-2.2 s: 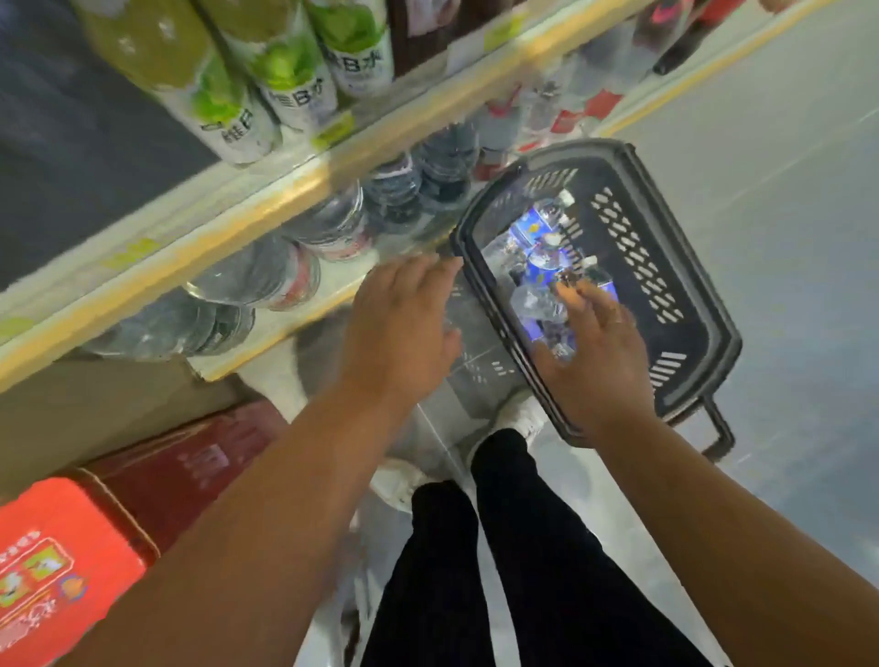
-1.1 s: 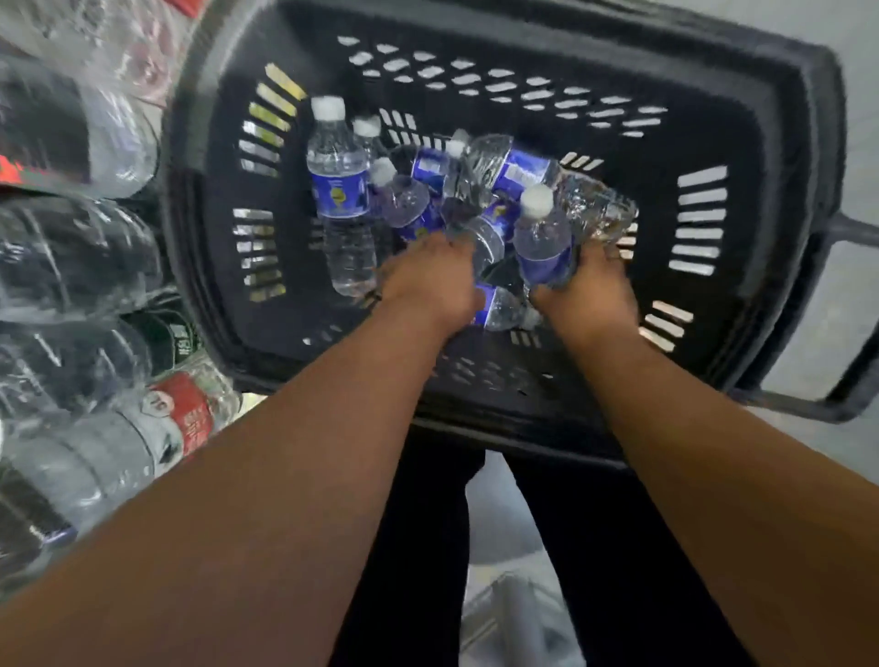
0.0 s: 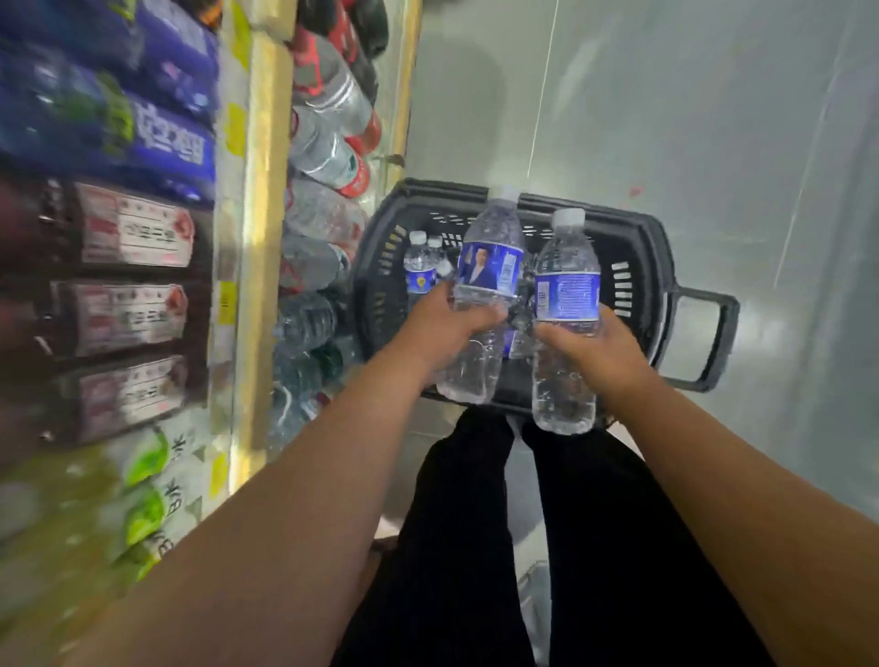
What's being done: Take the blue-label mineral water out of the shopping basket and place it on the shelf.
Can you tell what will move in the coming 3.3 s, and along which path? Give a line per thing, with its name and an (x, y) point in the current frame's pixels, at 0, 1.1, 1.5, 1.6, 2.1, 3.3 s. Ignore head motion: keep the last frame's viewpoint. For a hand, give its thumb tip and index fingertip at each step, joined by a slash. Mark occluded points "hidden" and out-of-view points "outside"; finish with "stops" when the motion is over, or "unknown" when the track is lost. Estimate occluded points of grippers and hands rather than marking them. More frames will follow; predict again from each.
blue-label water bottle: (483, 296) outside outside outside outside outside
blue-label water bottle: (566, 323) hidden hidden hidden outside outside

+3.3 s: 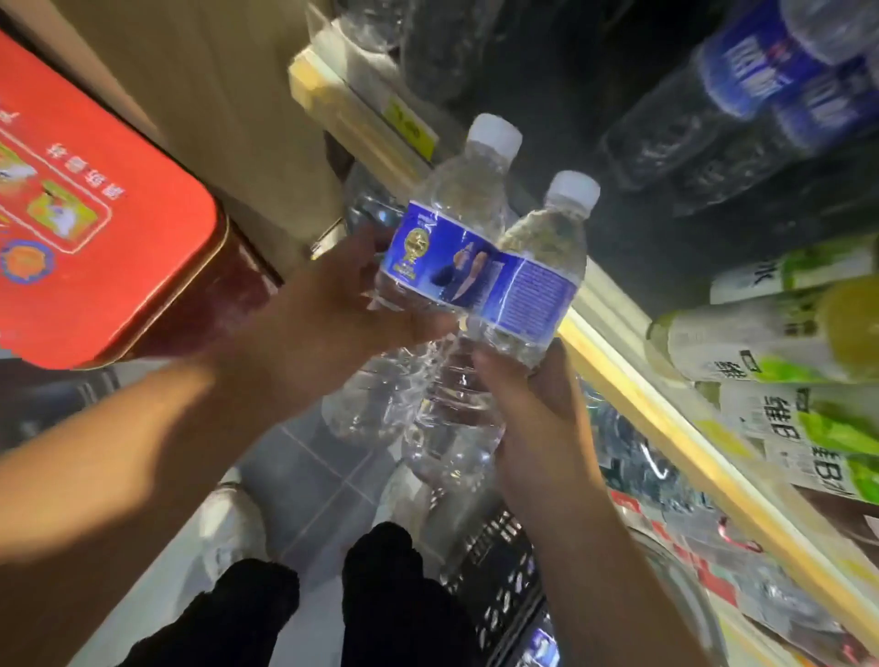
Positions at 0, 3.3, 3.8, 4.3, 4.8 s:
blue-label water bottle: (423, 282) outside (845, 141) outside outside
blue-label water bottle: (501, 334) outside stops
left hand: (462, 326)/(449, 245) (597, 323)/(593, 217) (698, 233)/(676, 130) (716, 199)/(671, 91) (686, 196)/(667, 96)
right hand: (478, 347)/(496, 307) (598, 222)/(630, 186) outside (756, 186)/(777, 137) (589, 225)/(642, 197)

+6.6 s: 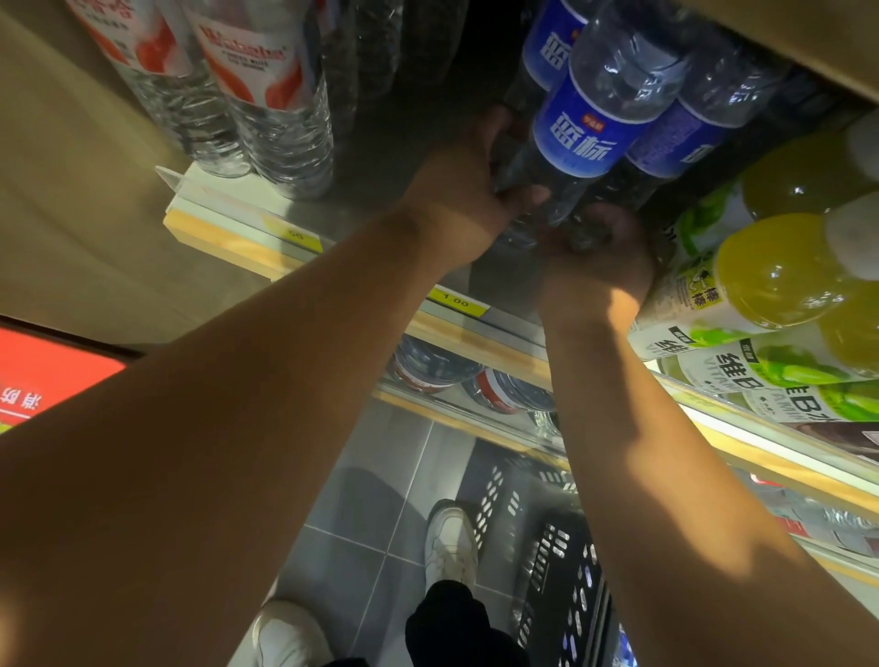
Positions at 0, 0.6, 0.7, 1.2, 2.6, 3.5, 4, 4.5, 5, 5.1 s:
blue-label water bottle: (591, 121) (592, 116) (573, 126) stops
blue-label water bottle: hidden hidden hidden (651, 559) (651, 559) (634, 545) (641, 574) (668, 646) outside outside
blue-label water bottle: hidden hidden hidden hidden outside (571, 604) (594, 631) outside outside outside
left hand: (542, 195)/(521, 131) (536, 197)/(520, 132) (514, 209)/(514, 144) (424, 411)/(441, 299) outside/(733, 657) (621, 565)/(626, 525) (623, 591)/(633, 555) (641, 664)/(662, 637) outside outside
right hand: (543, 218)/(573, 200) (559, 218)/(585, 197) (556, 232)/(564, 216) (496, 486)/(557, 408) outside (552, 616)/(579, 609) (612, 623)/(597, 600) outside outside outside

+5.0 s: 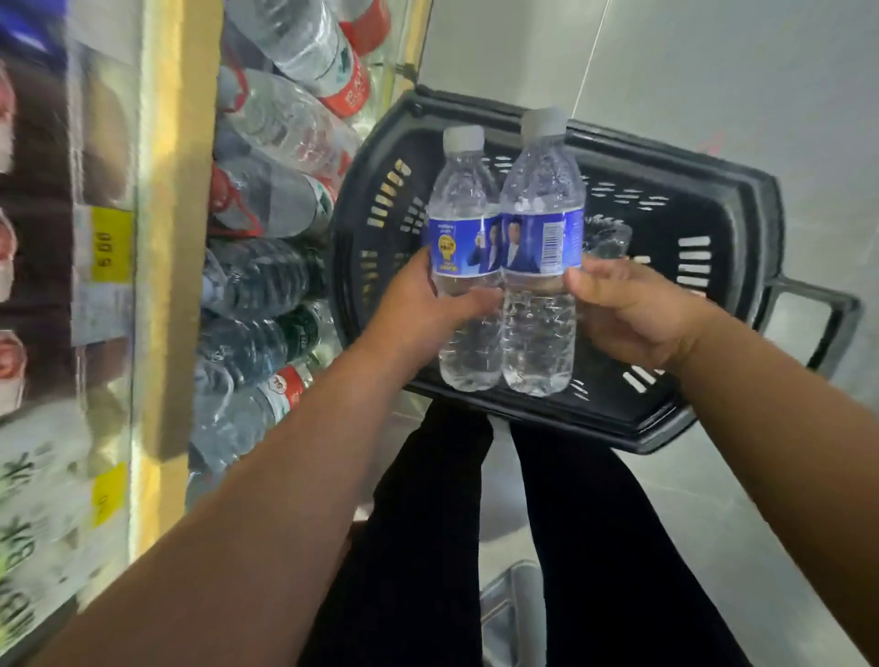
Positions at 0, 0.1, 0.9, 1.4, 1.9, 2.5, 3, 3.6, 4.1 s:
blue-label water bottle: (467, 261) (464, 265) hidden hidden hidden outside outside outside outside
blue-label water bottle: (541, 256) (555, 255) hidden hidden hidden hidden outside outside outside

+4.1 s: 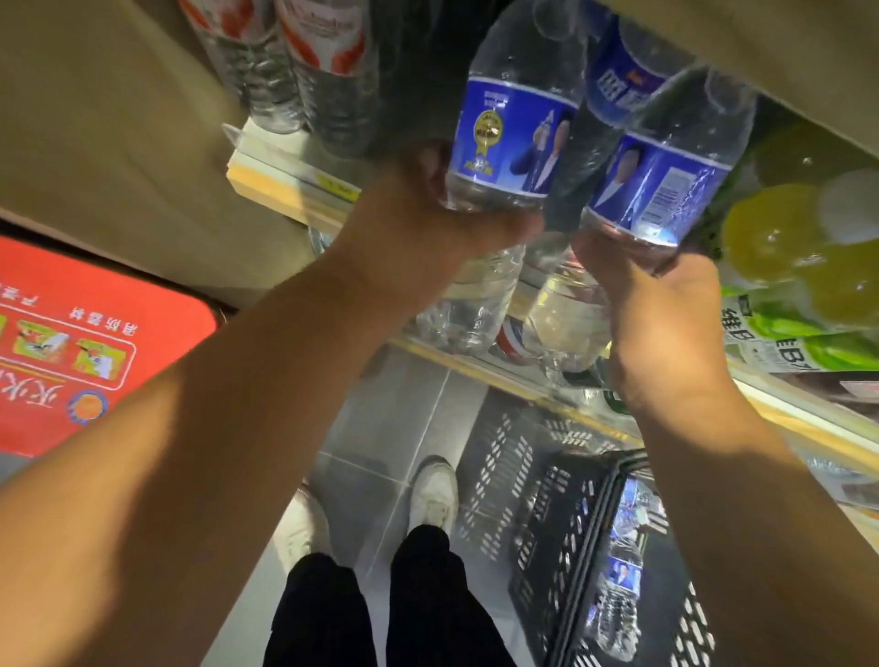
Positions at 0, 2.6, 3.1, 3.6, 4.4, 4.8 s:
blue-label water bottle: (501, 165) (508, 177) (536, 167) (621, 134) (613, 151) (604, 161)
blue-label water bottle: (639, 220) hidden (712, 184) stops
left hand: (537, 214)/(511, 172) (542, 214)/(505, 154) (571, 212)/(538, 155) (618, 205)/(582, 131) (590, 201)/(570, 130) (548, 224)/(536, 144)

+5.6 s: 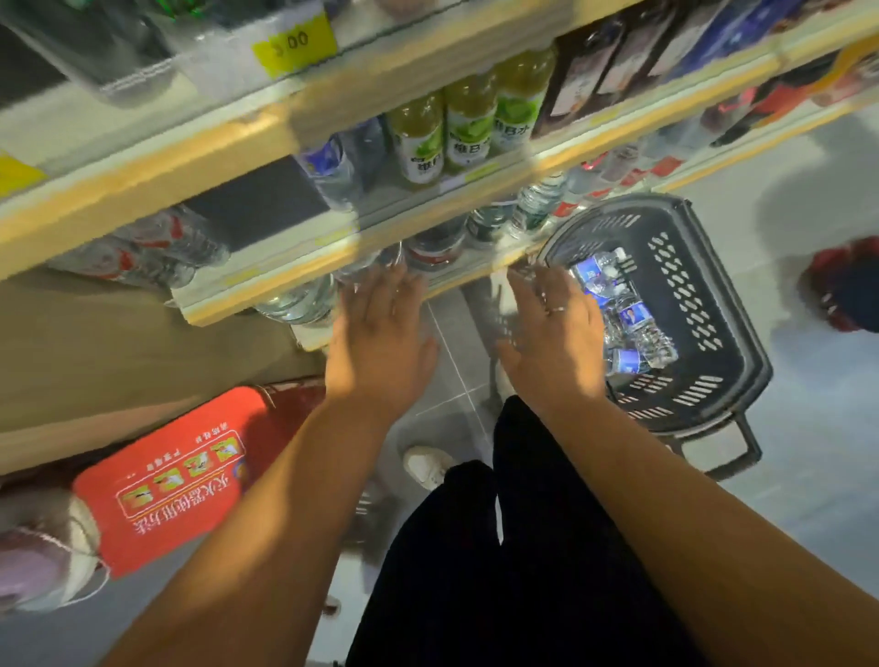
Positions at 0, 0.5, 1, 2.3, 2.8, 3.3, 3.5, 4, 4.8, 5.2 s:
blue-label water bottle: hidden (592, 269) (592, 269) (598, 278) (709, 266) outside outside (690, 447) (107, 537) (215, 473)
blue-label water bottle: hidden (597, 302) (597, 302) (611, 308) (729, 311) outside outside outside (236, 391) (290, 352)
left hand: (435, 318)/(417, 257) (634, 323)/(636, 266) (641, 287)/(653, 253) (604, 300)/(594, 284) (709, 293)/(718, 281) outside outside outside/(741, 382) (138, 569)/(71, 500) (248, 461)/(205, 440)
right hand: (504, 343)/(517, 275) (692, 355)/(726, 306) (666, 324)/(709, 301) (598, 305)/(616, 311) (721, 296)/(735, 309) outside outside outside/(832, 339) (178, 440)/(188, 380) (266, 386)/(259, 342)

